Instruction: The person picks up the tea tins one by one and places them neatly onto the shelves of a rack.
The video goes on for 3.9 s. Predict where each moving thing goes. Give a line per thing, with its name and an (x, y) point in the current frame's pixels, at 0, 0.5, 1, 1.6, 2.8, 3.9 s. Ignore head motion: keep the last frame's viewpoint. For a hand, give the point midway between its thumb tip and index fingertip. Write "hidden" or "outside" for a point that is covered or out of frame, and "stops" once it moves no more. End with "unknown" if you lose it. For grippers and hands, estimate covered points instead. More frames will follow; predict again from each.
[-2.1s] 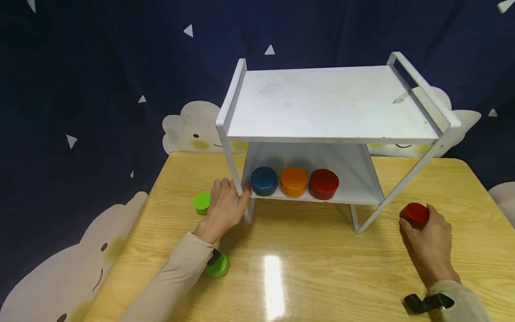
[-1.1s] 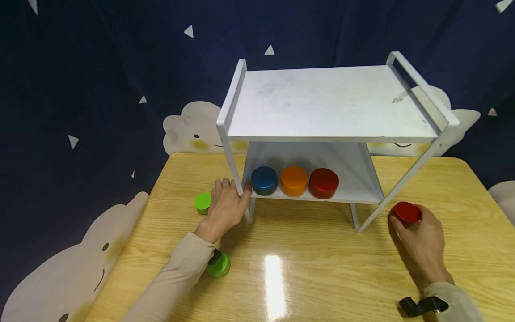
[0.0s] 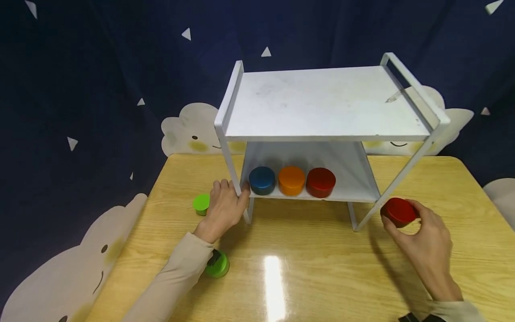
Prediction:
red round tea tin: (398, 212) (393, 217) (374, 210) (354, 190) (351, 182) (351, 182)
right hand: (399, 211) (392, 216) (373, 209) (353, 189) (360, 186) (385, 191)

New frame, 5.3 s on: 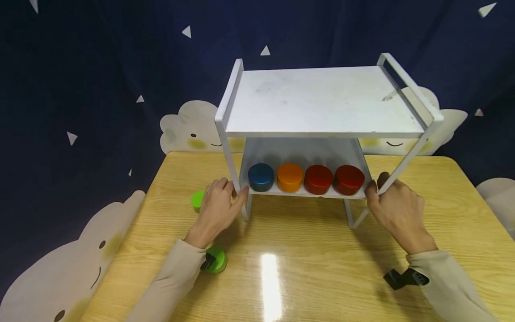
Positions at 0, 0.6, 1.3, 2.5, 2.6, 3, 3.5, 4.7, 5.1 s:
green round tea tin: (214, 260) (214, 260) (215, 256) (240, 227) (245, 225) (267, 208) (291, 200) (391, 138) (407, 110)
left hand: (242, 194) (221, 244) (218, 256) (246, 227) (251, 225) (272, 210) (297, 207) (392, 140) (405, 120)

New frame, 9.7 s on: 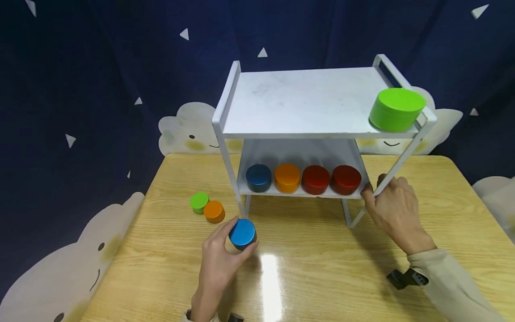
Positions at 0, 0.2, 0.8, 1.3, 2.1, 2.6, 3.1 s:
blue round tea tin: (242, 234) (251, 231) (278, 217) (302, 199) (343, 117) (351, 104) (349, 108)
left hand: (248, 230) (258, 226) (287, 209) (313, 192) (353, 114) (358, 100) (358, 103)

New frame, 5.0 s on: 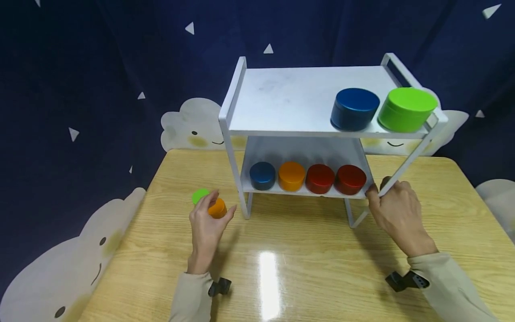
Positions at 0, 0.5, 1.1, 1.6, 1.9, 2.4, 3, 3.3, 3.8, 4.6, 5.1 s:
orange round tea tin: (216, 208) (217, 208) (216, 208) (218, 208) (217, 209) (221, 210) (221, 209) (225, 207) (252, 196) (290, 151) (306, 105)
left hand: (230, 199) (225, 204) (220, 205) (222, 205) (221, 208) (223, 210) (223, 209) (227, 208) (254, 197) (294, 154) (307, 108)

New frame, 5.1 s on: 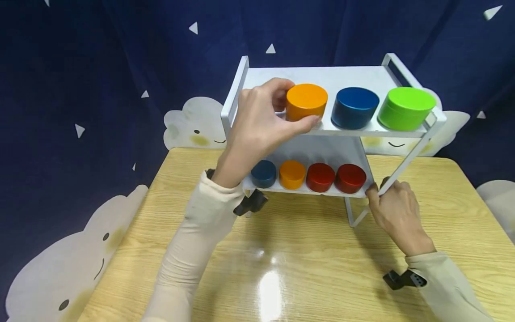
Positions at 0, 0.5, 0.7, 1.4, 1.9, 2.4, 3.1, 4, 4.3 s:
green round tea tin: (201, 195) (201, 195) (201, 195) (201, 195) (201, 195) (201, 195) (202, 194) (204, 181) (206, 174)
left hand: (308, 107) (310, 106) (312, 108) (275, 128) (211, 172) (207, 185) (210, 191) (215, 176) (220, 168)

